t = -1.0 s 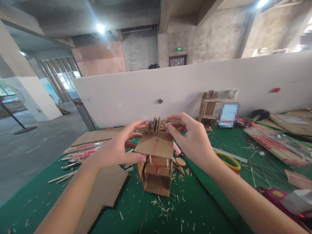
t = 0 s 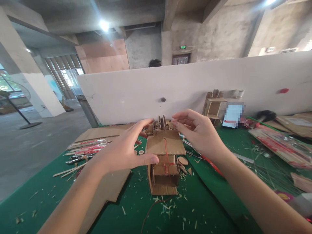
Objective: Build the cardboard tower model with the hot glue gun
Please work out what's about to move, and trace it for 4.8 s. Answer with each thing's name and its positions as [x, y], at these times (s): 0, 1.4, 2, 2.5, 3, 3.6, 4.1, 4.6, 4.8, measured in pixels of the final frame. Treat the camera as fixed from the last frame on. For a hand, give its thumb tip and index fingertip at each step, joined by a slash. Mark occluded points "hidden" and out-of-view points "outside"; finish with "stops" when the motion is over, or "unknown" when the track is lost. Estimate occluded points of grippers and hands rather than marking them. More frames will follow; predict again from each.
cardboard tower model with pulley and red string: [164, 158] [162, 158] [151, 148] [148, 146] [144, 146] [148, 147] stops
small folded cardboard piece: hidden hidden hidden [122, 127] [125, 113] [138, 115] [146, 123] [150, 126] [150, 127]
pink hot glue gun: hidden hidden hidden hidden hidden [173, 137] [188, 127] [199, 123] [196, 123]
left hand: [155, 158]/[153, 120] [129, 150]/[134, 144] unknown
right hand: [174, 123]/[172, 120] [176, 151]/[165, 124] [162, 140]/[165, 128] [155, 144]/[161, 133] [159, 148]/[162, 141] [174, 146]/[178, 144] [182, 128]/[178, 131] [195, 130]/[193, 138] [186, 133]/[194, 143]

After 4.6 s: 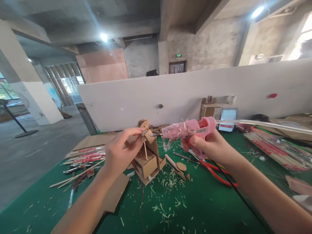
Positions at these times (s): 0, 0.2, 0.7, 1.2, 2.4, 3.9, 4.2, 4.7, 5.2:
pink hot glue gun: [190, 132] [188, 132] [185, 133] [185, 135] [185, 136] [185, 138] [187, 136] stops
right hand: [187, 138]/[188, 145] [179, 141]/[188, 150] [175, 142]/[171, 140] [175, 143]/[174, 145] [174, 145]/[172, 145] [175, 148]/[172, 149] [175, 145]/[174, 147] [176, 147]/[174, 149] [176, 146]/[181, 150]

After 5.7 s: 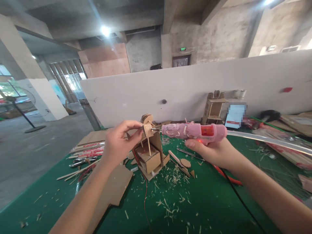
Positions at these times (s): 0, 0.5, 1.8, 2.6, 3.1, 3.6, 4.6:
small folded cardboard piece: [148, 130] [148, 131] [149, 129] [147, 128] [146, 130] [147, 130] [143, 125]
pink hot glue gun: [195, 132] [195, 133] [195, 132] [189, 138] [192, 136] [193, 136] [196, 137]
left hand: [140, 131]/[141, 127] [141, 132]/[143, 129] [138, 130]/[146, 127] [136, 128]/[144, 125] [137, 129]/[144, 127] [137, 130]/[145, 128] [136, 127]/[140, 121]
right hand: [183, 142]/[196, 149] [182, 143]/[196, 150] [181, 141]/[182, 143] [177, 150]/[184, 152] [178, 146]/[186, 150] [178, 147]/[186, 150] [181, 146]/[188, 152]

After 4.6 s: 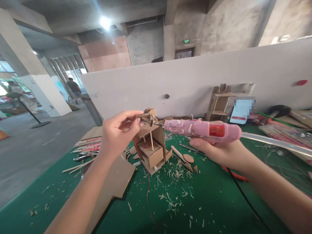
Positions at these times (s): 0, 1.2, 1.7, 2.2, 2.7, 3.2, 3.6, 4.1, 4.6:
small folded cardboard piece: [146, 118] [148, 121] [149, 121] [149, 120] [153, 123] stops
left hand: [139, 121]/[143, 114] [140, 121]/[144, 117] [141, 122]/[144, 119] [141, 121]/[144, 119] [144, 121]/[147, 122] stops
right hand: [186, 140]/[194, 147] [186, 140]/[198, 147] [186, 139]/[202, 146] [186, 142]/[200, 148] [187, 137]/[203, 144] [188, 135]/[203, 144] [186, 137]/[194, 142] [185, 139]/[196, 145] [185, 143]/[200, 148]

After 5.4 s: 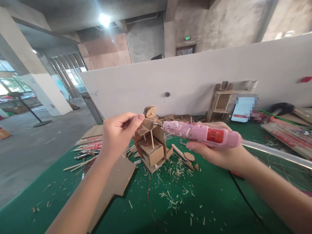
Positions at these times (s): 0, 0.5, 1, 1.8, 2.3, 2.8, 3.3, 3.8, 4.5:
small folded cardboard piece: [148, 123] [146, 123] [144, 121] [146, 118] [147, 119] [149, 119] [148, 117] stops
left hand: [142, 116]/[141, 128] [141, 115]/[139, 129] [137, 114]/[141, 124] [140, 116]/[144, 119] [140, 116]/[144, 119] [141, 118]/[145, 120] [138, 116]/[143, 118] stops
right hand: [183, 145]/[200, 149] [180, 145]/[200, 149] [186, 141]/[194, 144] [181, 145]/[199, 148] [180, 143]/[200, 149] [185, 137]/[200, 145] [185, 138]/[200, 145] [184, 138]/[196, 145] [180, 145]/[203, 152]

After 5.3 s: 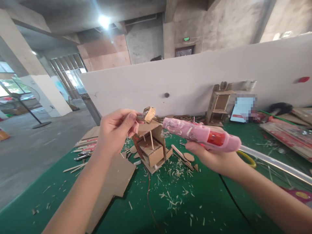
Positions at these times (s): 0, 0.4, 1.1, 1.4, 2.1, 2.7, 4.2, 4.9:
cardboard tower model with pulley and red string: [151, 142] [151, 142] [151, 142] [151, 142] [151, 142] [151, 142] [160, 151] [164, 154]
small folded cardboard piece: [147, 116] [142, 109] [146, 111] [147, 111] [148, 117] [172, 141] [185, 118] [190, 115]
pink hot glue gun: hidden [196, 119] [178, 130] [176, 131] [179, 133] stops
left hand: [136, 114]/[141, 116] [132, 110]/[136, 113] [133, 111]/[139, 113] [134, 111]/[139, 115] [140, 116]/[143, 118] [168, 148]/[174, 143] [171, 141]/[155, 106] [158, 120]/[151, 110]
right hand: [181, 141]/[197, 148] [191, 127]/[191, 132] unknown

